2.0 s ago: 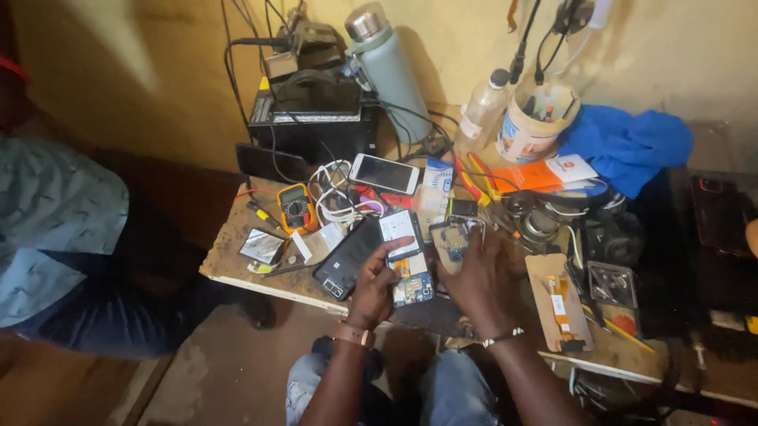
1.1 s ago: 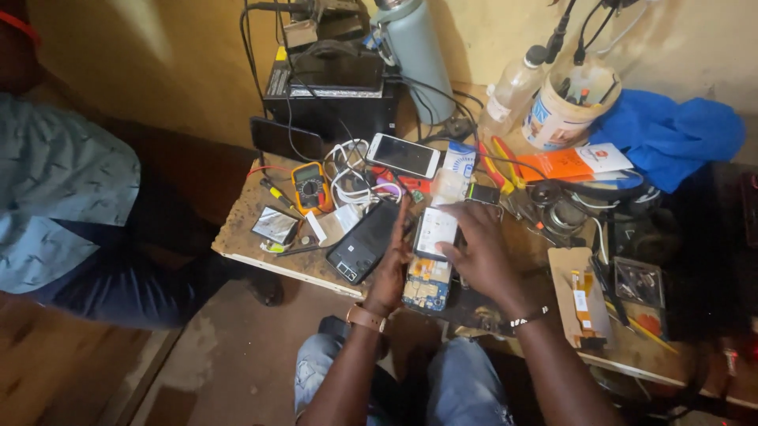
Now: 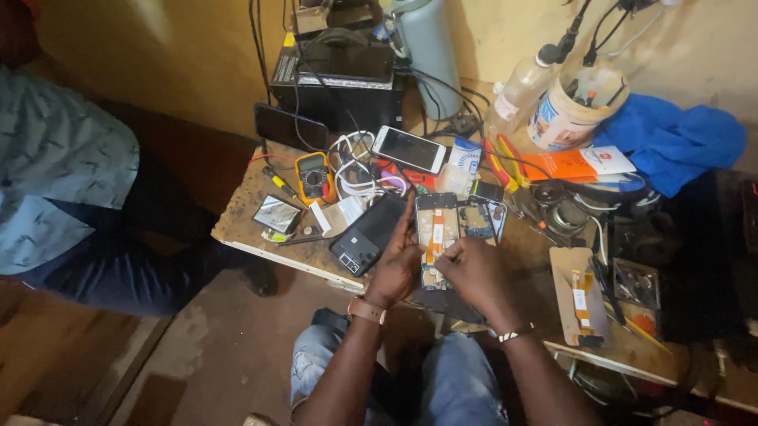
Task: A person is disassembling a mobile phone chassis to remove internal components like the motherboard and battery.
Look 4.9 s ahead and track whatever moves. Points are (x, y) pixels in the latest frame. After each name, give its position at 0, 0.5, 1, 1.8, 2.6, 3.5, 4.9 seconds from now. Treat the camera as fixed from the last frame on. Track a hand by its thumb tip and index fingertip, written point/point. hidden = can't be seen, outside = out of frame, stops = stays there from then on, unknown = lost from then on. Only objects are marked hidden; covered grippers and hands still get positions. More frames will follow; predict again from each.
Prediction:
opened phone chassis with blue motherboard: (437, 241) (439, 242) (441, 243) (441, 251) (435, 260) (435, 250) (453, 223)
white phone battery: hidden hidden (485, 284) (502, 266) (437, 256) (433, 241) (447, 230)
left hand: (431, 254)/(416, 195) (430, 254)/(416, 194) (429, 255)/(420, 190) (430, 260)/(438, 209) (427, 231)/(434, 207) (430, 236)/(407, 194) (425, 253)/(420, 231)
right hand: (437, 259)/(443, 258) (447, 251)/(450, 258) (451, 248)/(458, 256) (464, 237)/(471, 244) (455, 240)/(466, 213) (450, 257)/(449, 240) (476, 228)/(477, 206)

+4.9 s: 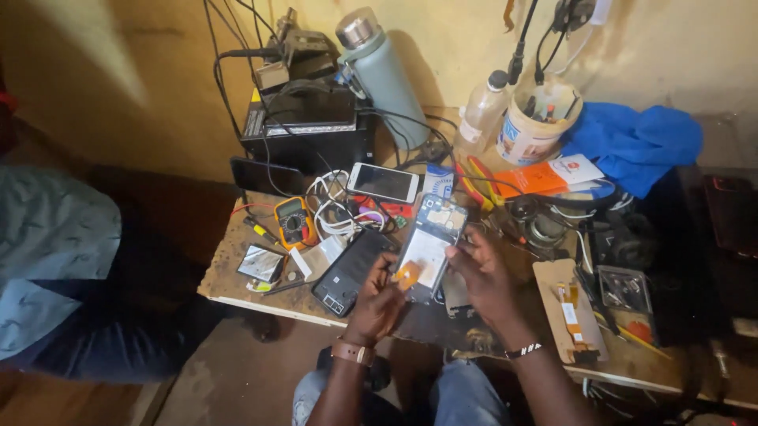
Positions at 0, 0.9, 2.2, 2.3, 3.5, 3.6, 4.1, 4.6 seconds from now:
opened phone chassis with blue motherboard: (429, 248) (442, 331) outside outside (396, 425) outside outside outside
white phone battery: (424, 256) (443, 341) outside outside outside outside outside outside
phone screen with orange flex cable: (568, 310) (568, 310) (491, 352) (477, 355) (416, 336) (415, 330) (419, 332) (423, 332)
left hand: (405, 282)/(399, 259) (440, 311)/(437, 289) outside/(473, 386) outside/(469, 384) outside/(415, 396) outside/(415, 390) outside/(415, 383) outside/(419, 393)
right hand: (450, 251)/(450, 229) (462, 319)/(459, 287) (536, 408)/(529, 367) (522, 409)/(517, 372) (454, 386)/(406, 356) (445, 378)/(414, 346) (449, 372)/(456, 359) (466, 416)/(451, 415)

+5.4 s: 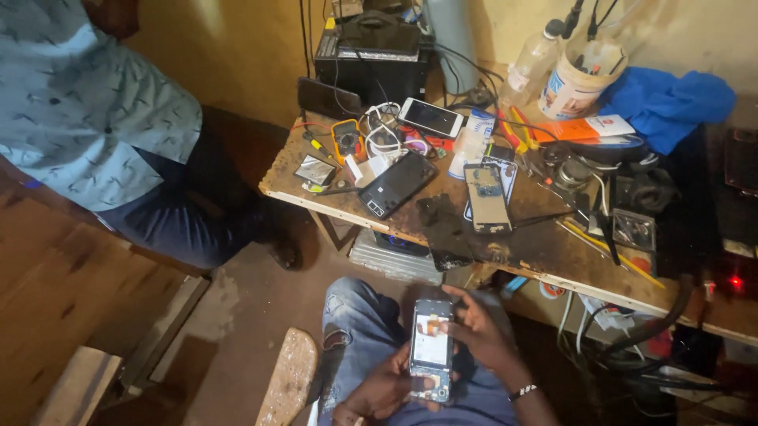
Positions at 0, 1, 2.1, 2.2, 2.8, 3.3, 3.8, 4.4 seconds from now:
opened phone chassis with blue motherboard: (431, 350) (435, 292) (446, 295) (447, 294) (447, 292) (447, 294) stops
white phone battery: (431, 340) (433, 284) (445, 287) stops
left hand: (435, 382)/(447, 343) (434, 317)/(436, 286) (443, 315)/(450, 286) (444, 312)/(450, 287) (451, 313)/(450, 286) (457, 305)/(452, 288) (459, 307)/(452, 289) (445, 314)/(452, 290)
right hand: (441, 326)/(443, 289) (452, 290)/(451, 291) (458, 303)/(461, 304) (457, 302)/(460, 303) (455, 302)/(457, 301) (456, 303)/(457, 294) (457, 309)/(457, 296) (461, 310)/(459, 297)

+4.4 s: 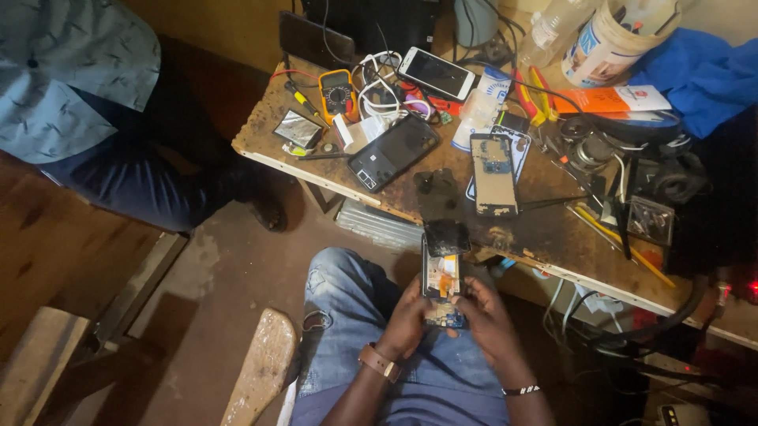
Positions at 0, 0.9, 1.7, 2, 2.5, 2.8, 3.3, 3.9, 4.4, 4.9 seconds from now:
left hand: (436, 302)/(446, 274) (446, 294)/(450, 273) (441, 294)/(447, 277) (441, 294)/(447, 276) (439, 294)/(447, 274) (451, 304)/(448, 277) (439, 305)/(438, 285) (446, 314)/(444, 280) (444, 314)/(444, 280) (441, 304)/(447, 276)
right hand: (453, 297)/(452, 281) (453, 302)/(454, 284) (451, 302)/(453, 306) (451, 301)/(454, 308) (451, 302)/(465, 291) (449, 304)/(458, 293) (453, 306)/(455, 291) (450, 306)/(452, 285) (450, 307)/(451, 282) (448, 304)/(444, 290)

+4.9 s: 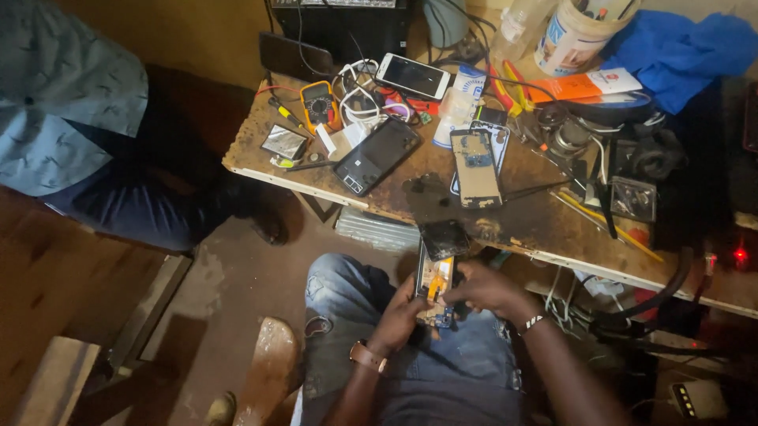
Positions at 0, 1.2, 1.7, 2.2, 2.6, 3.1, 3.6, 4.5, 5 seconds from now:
left hand: (434, 300)/(440, 273) (442, 298)/(439, 277) (441, 317)/(427, 271) (434, 312)/(421, 264) (433, 314)/(421, 261) (428, 312)/(419, 260) (426, 293)/(422, 258) (429, 302)/(428, 262) (423, 296)/(418, 260)
right hand: (441, 300)/(437, 286) (437, 302)/(434, 289) (433, 296)/(435, 286) (431, 298)/(434, 280) (426, 285)/(430, 281) (424, 290)/(443, 289) (424, 292)/(443, 280) (430, 296)/(436, 267) (429, 295)/(444, 263)

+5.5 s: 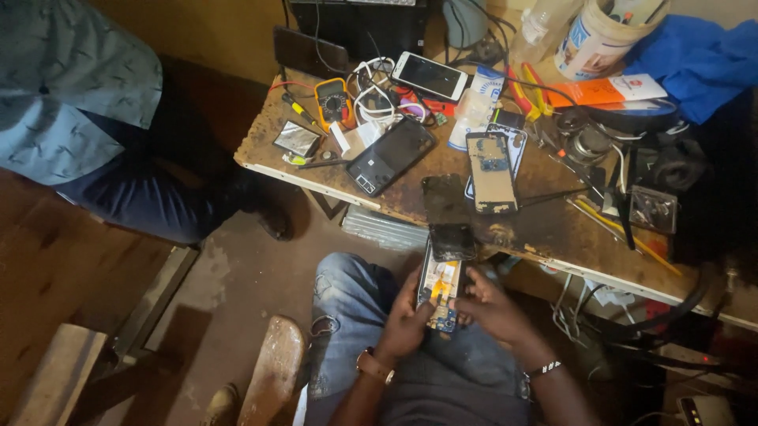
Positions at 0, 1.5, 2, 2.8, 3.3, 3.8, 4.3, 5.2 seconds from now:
left hand: (437, 298)/(431, 261) (433, 293)/(439, 273) (434, 300)/(441, 275) (436, 306)/(445, 276) stops
right hand: (452, 303)/(469, 267) (452, 302)/(464, 268) (438, 296)/(448, 276) (439, 300)/(450, 277) (439, 302)/(449, 275) (437, 301)/(453, 270) stops

